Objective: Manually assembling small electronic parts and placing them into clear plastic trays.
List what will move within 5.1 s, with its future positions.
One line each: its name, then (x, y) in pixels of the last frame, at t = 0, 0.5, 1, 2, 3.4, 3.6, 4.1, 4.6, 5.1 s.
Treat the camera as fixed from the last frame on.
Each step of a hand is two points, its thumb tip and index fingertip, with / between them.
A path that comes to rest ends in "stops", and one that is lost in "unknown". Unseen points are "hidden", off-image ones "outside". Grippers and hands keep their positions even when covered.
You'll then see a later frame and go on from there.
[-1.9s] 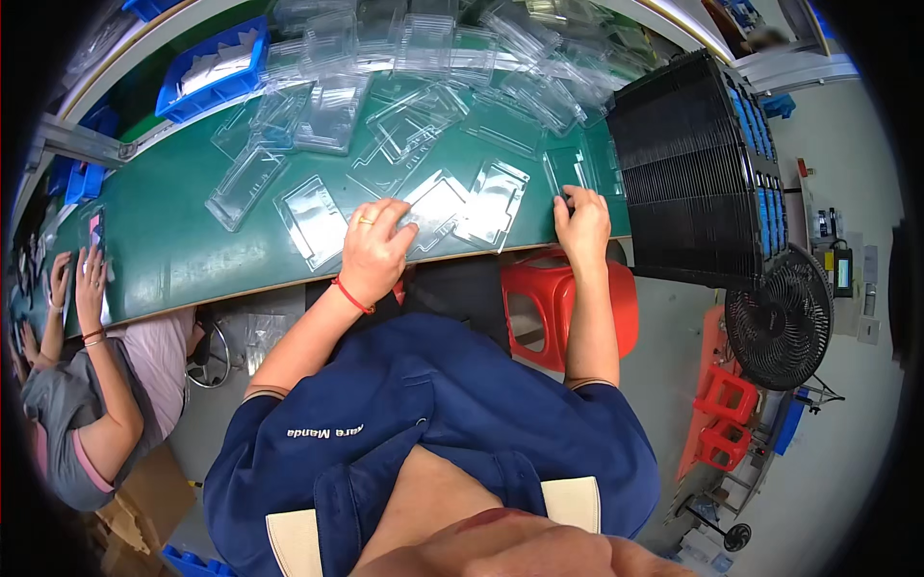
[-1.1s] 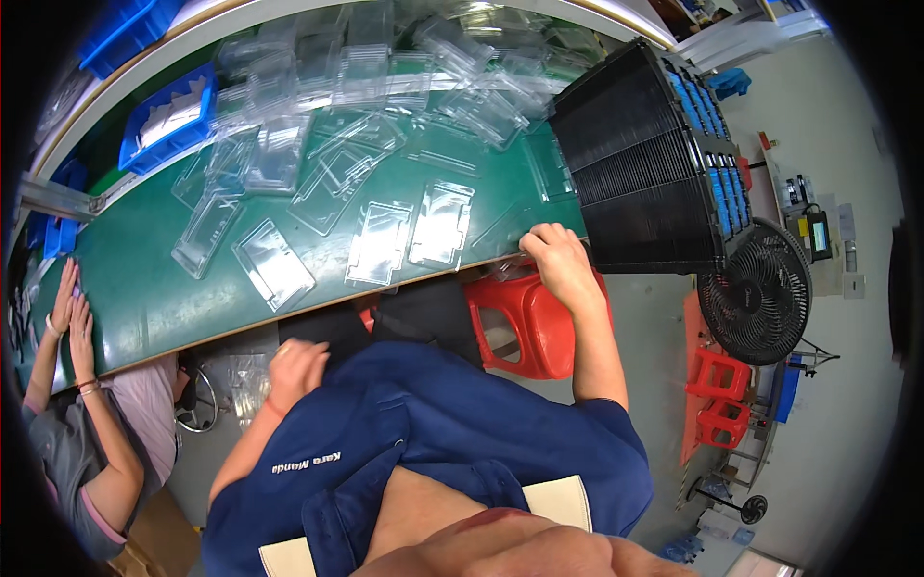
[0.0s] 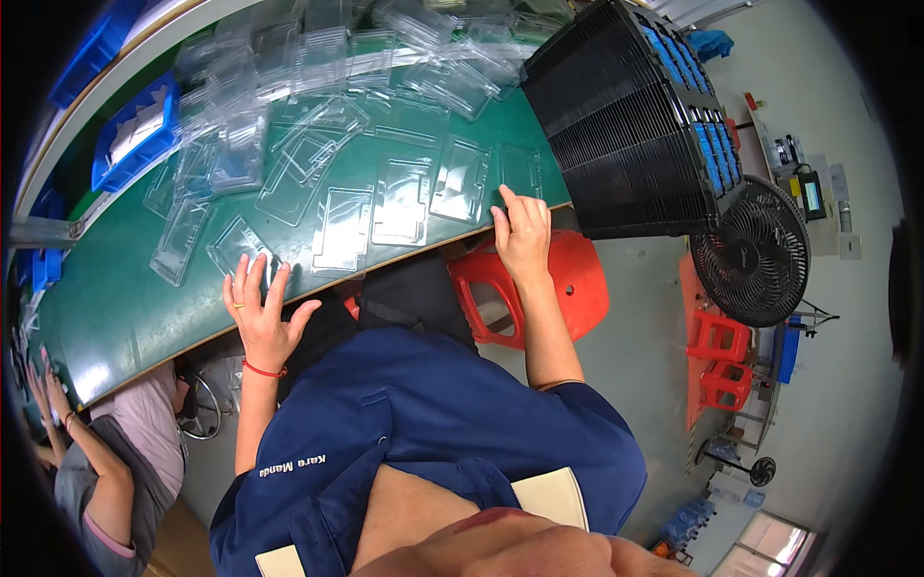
clear plastic tray: (180, 241) (180, 241) (180, 241) (227, 249) (193, 278) stops
clear plastic tray: (245, 254) (263, 248) (270, 249) (249, 244) stops
left hand: (312, 299)/(282, 264) (333, 286)/(312, 259) (340, 278)/(320, 257) (247, 284)/(216, 266) (304, 169)/(303, 150) (314, 178)/(312, 144) (369, 196)/(382, 152) (363, 162)/(363, 145) (332, 159)/(326, 134)
right hand: (496, 210)/(503, 189) (437, 257)/(456, 189) (473, 223)/(481, 195) (235, 265)/(235, 258) (389, 250)/(386, 205) (423, 233)/(440, 182) (726, 136)/(728, 135) (725, 122)/(731, 134) (706, 126)/(722, 139)

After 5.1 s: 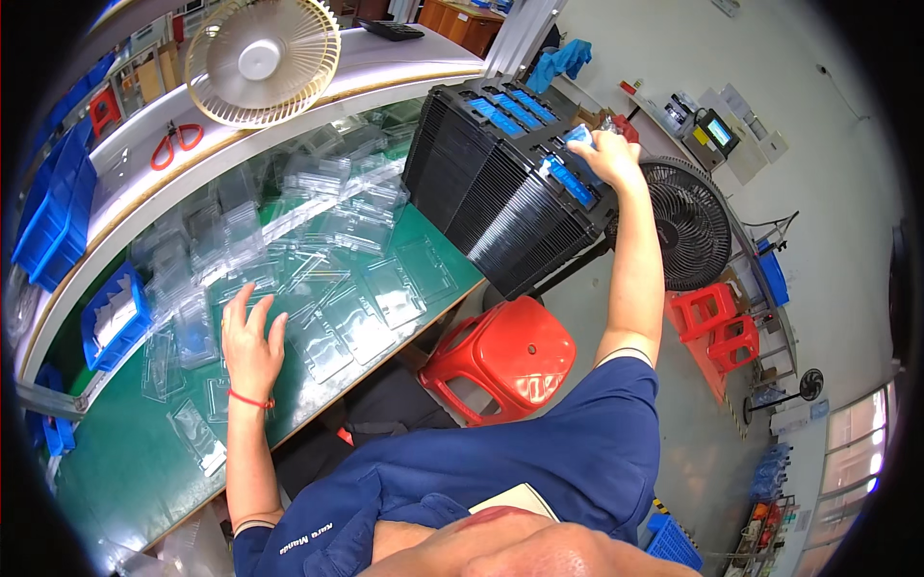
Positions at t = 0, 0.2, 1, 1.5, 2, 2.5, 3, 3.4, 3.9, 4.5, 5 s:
stack of black and blue batteries: (580, 141) (561, 157) (539, 91) (528, 89) (514, 86) (497, 83) (506, 91) (506, 87) (439, 140) (234, 450) (218, 491)
left hand: (278, 317)/(266, 298) (267, 345)/(257, 333) (287, 408)/(279, 404) (290, 399)/(285, 401) (294, 398)/(289, 398) (282, 410)/(275, 406) (290, 406)/(281, 403) (267, 406)/(236, 402) (260, 426)/(240, 417) (240, 460)/(237, 426) (226, 491)/(219, 463)
right hand: (566, 148)/(588, 148) (546, 171)/(570, 161) (528, 96)/(537, 90) unknown

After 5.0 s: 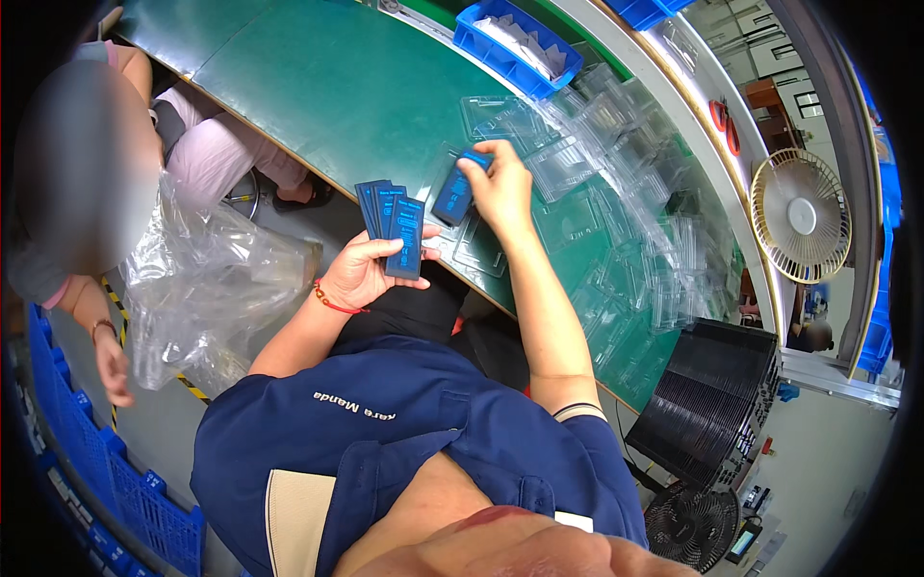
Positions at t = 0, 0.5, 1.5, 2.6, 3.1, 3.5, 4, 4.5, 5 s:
black and blue battery: (461, 188) (435, 186) stops
black and blue battery: (406, 238) (469, 241) (488, 219) (457, 201) stops
black and blue battery: hidden (438, 239) (465, 250) (604, 307) (547, 244) stops
black and blue battery: hidden hidden hidden (585, 306) (600, 322) (631, 348) (576, 293) stops
black and blue battery: hidden hidden hidden hidden (496, 276) (510, 301) (602, 340) (562, 309) (562, 309)
black and blue battery: hidden hidden hidden hidden hidden hidden (574, 318) (600, 343) (631, 361)
stack of black and blue batteries: (387, 221) (421, 230) (432, 236) (533, 284) (537, 288) (554, 312) hidden hidden hidden
left hand: (398, 235)/(423, 216) (442, 261)/(453, 235) (448, 264)/(462, 245) (541, 316)/(552, 297) (548, 321)/(554, 306) (558, 348)/(570, 322) (570, 349)/(577, 307) (581, 369)/(599, 332) (568, 359)/(589, 321)
right hand: (462, 164)/(480, 153) (473, 223)/(478, 192) (496, 218)/(525, 191) (582, 292)/(608, 275) (567, 305)/(580, 287) (595, 327)/(622, 321) (637, 343)/(638, 344) (597, 348)/(599, 342) (626, 365)/(638, 360)

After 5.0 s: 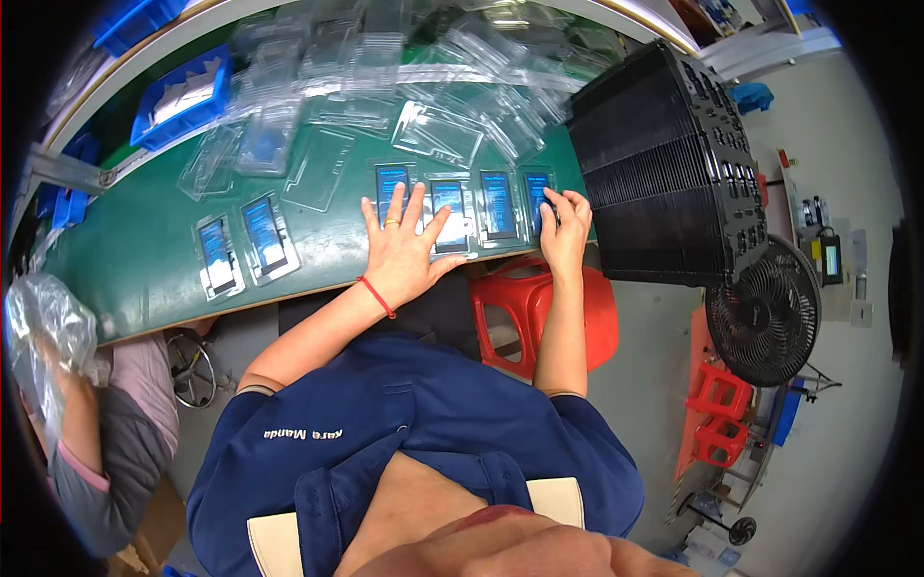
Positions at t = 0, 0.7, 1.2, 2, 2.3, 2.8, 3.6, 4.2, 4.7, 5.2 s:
black and blue battery: (539, 201) (478, 212) (459, 210) stops
bunch of white triangular picks: hidden hidden hidden hidden (186, 101) (148, 95) (210, 227) (186, 289) (206, 269) (263, 260)
left hand: (458, 260)/(446, 209) (348, 257)/(304, 212) (318, 249)/(279, 206) (175, 106)/(184, 93) (178, 105)/(184, 97) (141, 101)/(143, 87) (197, 236)/(193, 220) (188, 286)/(179, 282) (210, 266)/(201, 259) (268, 265)/(260, 238)
right hand: (540, 207)/(549, 193) (450, 236)/(489, 201) (374, 303)/(388, 222) (373, 279)/(379, 221) (371, 278)/(378, 221) (373, 276)/(377, 218) (215, 215)/(217, 201) (198, 254)/(210, 236) (243, 251)/(245, 242) (290, 215)/(295, 208)

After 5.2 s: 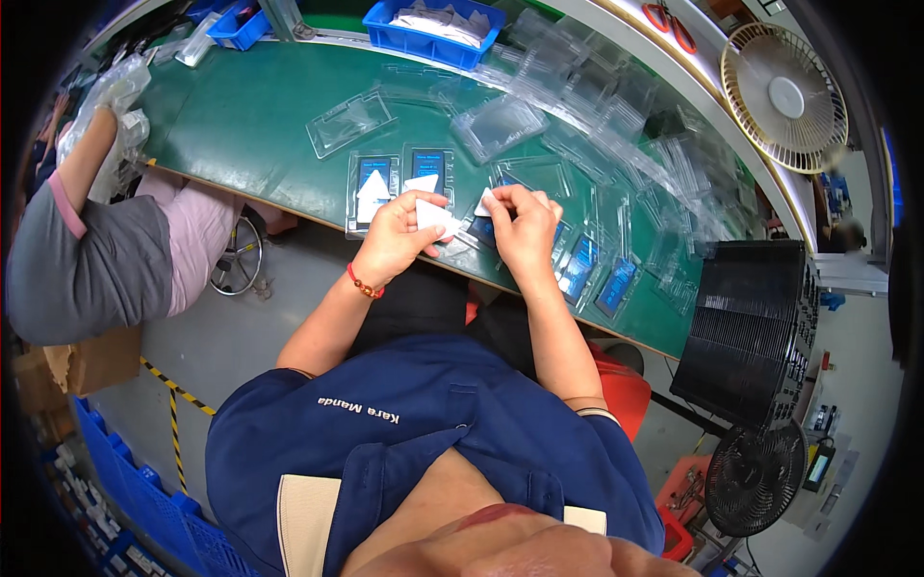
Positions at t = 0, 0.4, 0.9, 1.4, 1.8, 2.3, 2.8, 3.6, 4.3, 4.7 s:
clear plastic tray: (372, 195) (372, 195) (372, 195) (372, 195) (372, 195) (372, 195) (372, 195) (372, 195) (291, 185) (213, 150)
clear plastic tray: (427, 180) (427, 180) (427, 180) (427, 180) (427, 180) (427, 180) (427, 180) (427, 180) (346, 163) (259, 129)
clear plastic tray: (494, 216) (494, 216) (494, 216) (494, 216) (494, 216) (494, 216) (494, 216) (494, 216) (391, 188) (282, 139)
clear plastic tray: (538, 248) (538, 248) (538, 248) (538, 248) (538, 248) (538, 248) (538, 248) (538, 248) (434, 218) (313, 168)
clear plastic tray: (577, 268) (577, 268) (577, 268) (577, 268) (577, 268) (577, 268) (577, 268) (577, 268) (483, 244) (357, 188)
clear plastic tray: (616, 286) (616, 286) (616, 286) (616, 286) (616, 286) (616, 286) (616, 286) (616, 286) (535, 244) (415, 184)
black and blue battery: (372, 189) (372, 189) (372, 189) (372, 189) (372, 189) (372, 189) (372, 189) (372, 189) (290, 182) (214, 148)
black and blue battery: (427, 176) (427, 176) (427, 176) (427, 176) (427, 176) (427, 176) (427, 176) (427, 176) (350, 157) (260, 124)
black and blue battery: (492, 216) (492, 216) (492, 216) (492, 216) (492, 216) (492, 216) (492, 216) (492, 216) (390, 185) (284, 137)
black and blue battery: (539, 245) (539, 245) (539, 245) (539, 245) (539, 245) (539, 245) (539, 245) (539, 245) (435, 216) (314, 166)
black and blue battery: (577, 267) (577, 267) (577, 267) (577, 267) (577, 267) (577, 267) (577, 267) (577, 267) (483, 241) (358, 185)
black and blue battery: (616, 284) (616, 284) (616, 284) (616, 284) (616, 284) (616, 284) (616, 284) (616, 284) (536, 241) (417, 180)
bunch of white triangular picks: (436, 221) (461, 229) (488, 235) (526, 264) (522, 263) (536, 272) (451, 38) hidden hidden hidden
white triangular pick: (374, 188) (374, 188) (374, 188) (374, 188) (374, 188) (374, 188) (374, 188) (374, 188) (291, 181) (217, 142)
white triangular pick: (423, 185) (423, 185) (423, 185) (423, 185) (423, 185) (423, 185) (423, 185) (423, 185) (346, 171) (256, 132)
white triangular pick: (487, 202) (488, 210) (483, 211) (478, 213) (478, 213) (478, 213) (478, 213) (478, 213) (383, 197) (281, 147)
white triangular pick: hidden hidden (534, 240) (528, 242) (528, 242) (528, 242) (528, 242) (528, 242) (436, 219) (320, 164)
white triangular pick: hidden hidden hidden (539, 262) (561, 273) (560, 276) (558, 278) (558, 278) (478, 252) (360, 199)
white triangular pick: hidden hidden hidden hidden hidden (553, 272) (608, 297) (599, 289) (528, 259) (407, 200)
clear plastic tray: (348, 123) (348, 123) (348, 123) (348, 123) (348, 123) (348, 123) (348, 123) (367, 81) (352, 88) (352, 88)
left hand: (441, 228)/(445, 200) (465, 239)/(468, 184) (488, 252)/(502, 212) (526, 260)/(531, 258) (536, 264)/(530, 251) (543, 271)/(547, 269) (457, 39)/(455, 37) (381, 116)/(363, 96) (405, 218)/(364, 161) (303, 167)/(275, 122)
right hand: (488, 201)/(495, 198) (495, 220)/(503, 213) (534, 252)/(541, 242) (557, 272)/(558, 275) (581, 274)/(594, 277) (558, 276)/(551, 281) (617, 302)/(628, 304) (551, 322)/(580, 277) (481, 301)/(502, 249) (371, 244)/(380, 190)

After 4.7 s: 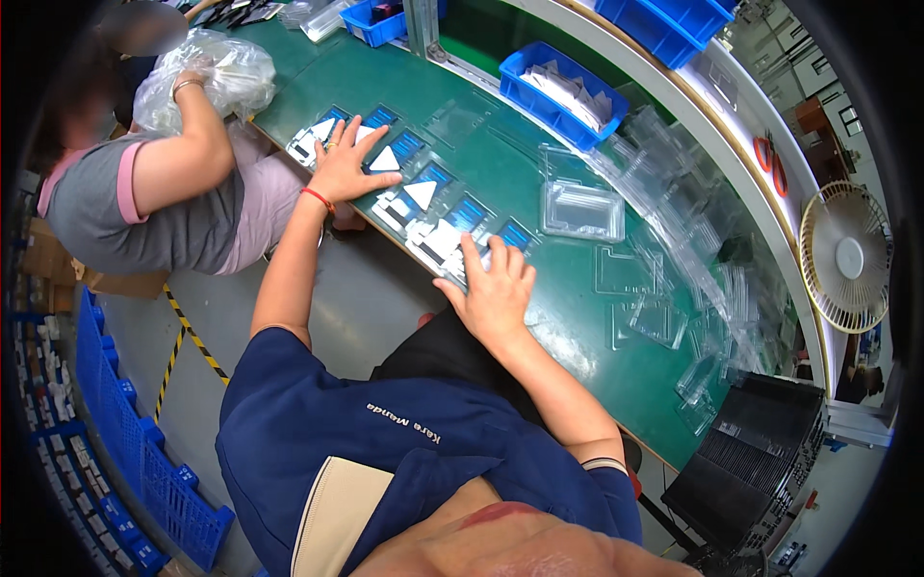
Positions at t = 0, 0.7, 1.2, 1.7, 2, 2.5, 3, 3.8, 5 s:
clear plastic tray: (318, 136) (297, 67) (324, 59) hidden hidden hidden hidden hidden hidden
clear plastic tray: (370, 134) (324, 75) (344, 66) stops
clear plastic tray: (393, 156) (345, 79) (358, 90) stops
clear plastic tray: (416, 198) (347, 114) (368, 121) stops
clear plastic tray: (452, 232) (375, 141) stops
clear plastic tray: (505, 247) (422, 149) (413, 156) stops
black and blue battery: (319, 134) (298, 64) (324, 59) hidden hidden hidden hidden hidden hidden
black and blue battery: (372, 130) (328, 70) (345, 65) stops
black and blue battery: (394, 154) (346, 77) (358, 90) stops
black and blue battery: (417, 196) (347, 115) (368, 120) stops
black and blue battery: (453, 229) (376, 139) hidden hidden hidden (377, 133) stops
black and blue battery: (508, 244) (425, 146) (413, 154) stops
white triangular pick: (323, 130) (320, 91) (319, 64) hidden hidden hidden hidden hidden hidden
white triangular pick: (365, 136) (351, 97) (341, 68) (341, 68) (341, 68) (341, 68) (341, 68) (341, 68) hidden
white triangular pick: (385, 160) (338, 82) (355, 90) stops
white triangular pick: (420, 193) (348, 115) (367, 120) stops
white triangular pick: (445, 238) (370, 148) hidden hidden hidden (371, 140) stops
white triangular pick: (492, 258) (442, 203) (404, 164) stops
clear plastic tray: (456, 120) (456, 120) (485, 106) (437, 72) (442, 62) (528, 268) (538, 287) (522, 259) (522, 259)
clear plastic tray: (645, 323) (645, 323) (645, 323) (645, 323) (653, 326) (635, 336) (597, 333) (565, 314) (570, 288)
clear plastic tray: (628, 270) (628, 270) (628, 270) (628, 270) (628, 270) (628, 270) (628, 270) (625, 335) (608, 340)
clear plastic tray: hidden hidden hidden (654, 314) (654, 314) (654, 314) (654, 314) (654, 314) (635, 342)
left hand: (397, 184)/(382, 129) (354, 95)/(343, 63) (488, 135)/(486, 106) (466, 96)/(454, 64) (470, 91)/(461, 62) (546, 295)/(542, 264) (533, 308)/(535, 275) (534, 329)/(544, 300) (558, 364)/(577, 342)
right hand: (442, 285)/(468, 238) (367, 185)/(387, 144) (407, 214)/(421, 177) (538, 339)/(563, 321) (602, 340)/(619, 334) (617, 360)/(618, 345) (568, 331)/(582, 326) (625, 363)/(629, 353) (681, 360)/(664, 363)

